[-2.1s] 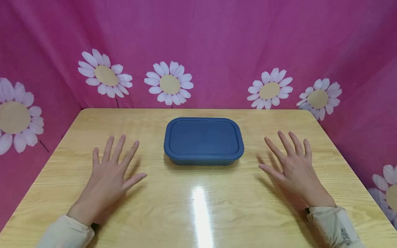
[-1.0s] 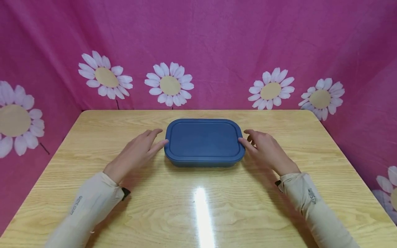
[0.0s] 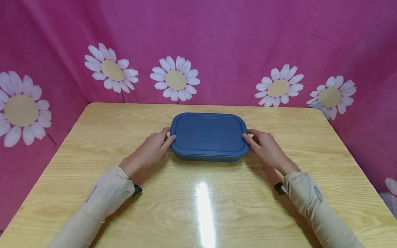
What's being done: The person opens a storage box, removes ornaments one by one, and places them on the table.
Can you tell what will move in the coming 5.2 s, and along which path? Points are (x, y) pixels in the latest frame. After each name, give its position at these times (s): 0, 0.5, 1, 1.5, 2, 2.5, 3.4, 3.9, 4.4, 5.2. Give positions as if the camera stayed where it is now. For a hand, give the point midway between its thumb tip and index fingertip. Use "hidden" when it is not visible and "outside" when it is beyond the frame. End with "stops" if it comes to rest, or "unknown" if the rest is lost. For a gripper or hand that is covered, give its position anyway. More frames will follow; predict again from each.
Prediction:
blue box lid: (210, 134) (209, 132) (210, 131) (210, 135) (210, 150) (207, 169) (206, 198) (210, 190) stops
left hand: (179, 133) (179, 132) (178, 130) (176, 130) (174, 141) (170, 158) (180, 185) (182, 183) (172, 154) (182, 138)
right hand: (243, 134) (243, 132) (245, 132) (249, 134) (250, 148) (250, 170) (243, 185) (248, 178) (247, 159) (220, 145)

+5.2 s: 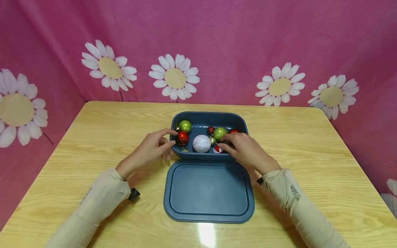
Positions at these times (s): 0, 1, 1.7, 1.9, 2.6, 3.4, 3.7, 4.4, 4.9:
red and white striped ornament: (218, 149) (222, 143) (230, 135) (234, 131) (255, 122) (263, 130) (264, 130) stops
right hand: (220, 145) (224, 139) (232, 128) (236, 124) (257, 116) (264, 125) (266, 125) (261, 119) (244, 124)

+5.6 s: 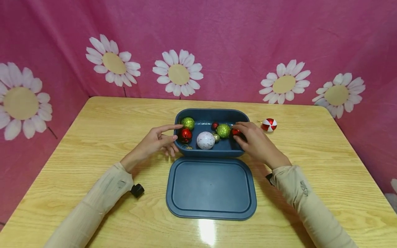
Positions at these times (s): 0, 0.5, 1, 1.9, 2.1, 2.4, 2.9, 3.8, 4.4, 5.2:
shiny red ornament: (236, 132) (234, 138) (235, 135) (253, 121) (256, 121) (260, 120) (263, 125) (269, 135) stops
right hand: (234, 132) (233, 136) (234, 134) (251, 122) (255, 120) (258, 120) (260, 126) (269, 133) (278, 126) (272, 126)

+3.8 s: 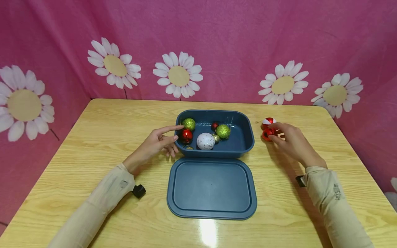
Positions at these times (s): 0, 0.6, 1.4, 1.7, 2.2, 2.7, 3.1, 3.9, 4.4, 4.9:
right hand: (268, 133) (278, 126) (271, 126) (260, 129) (246, 135) (222, 133) (212, 134) (209, 139) (208, 140) (211, 137)

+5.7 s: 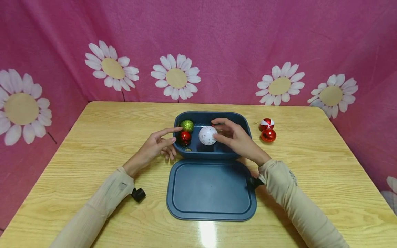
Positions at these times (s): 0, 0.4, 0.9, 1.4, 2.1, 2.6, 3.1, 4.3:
white speckled ornament: (208, 136) (225, 123) (252, 111) (272, 113) (286, 121) (281, 127) (281, 127) (284, 126)
right hand: (214, 129) (230, 118) (255, 108) (275, 110) (287, 117) (282, 123) (285, 120) (272, 116)

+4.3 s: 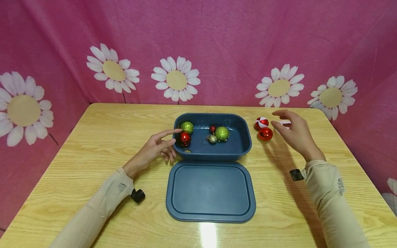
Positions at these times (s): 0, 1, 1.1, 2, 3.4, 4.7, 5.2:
green glitter ornament: (222, 134) (222, 134) (222, 134) (221, 138) (237, 124) (278, 121) (283, 133)
right hand: (272, 118) (231, 123) (227, 126) (220, 135) (238, 121) (277, 118) (281, 130)

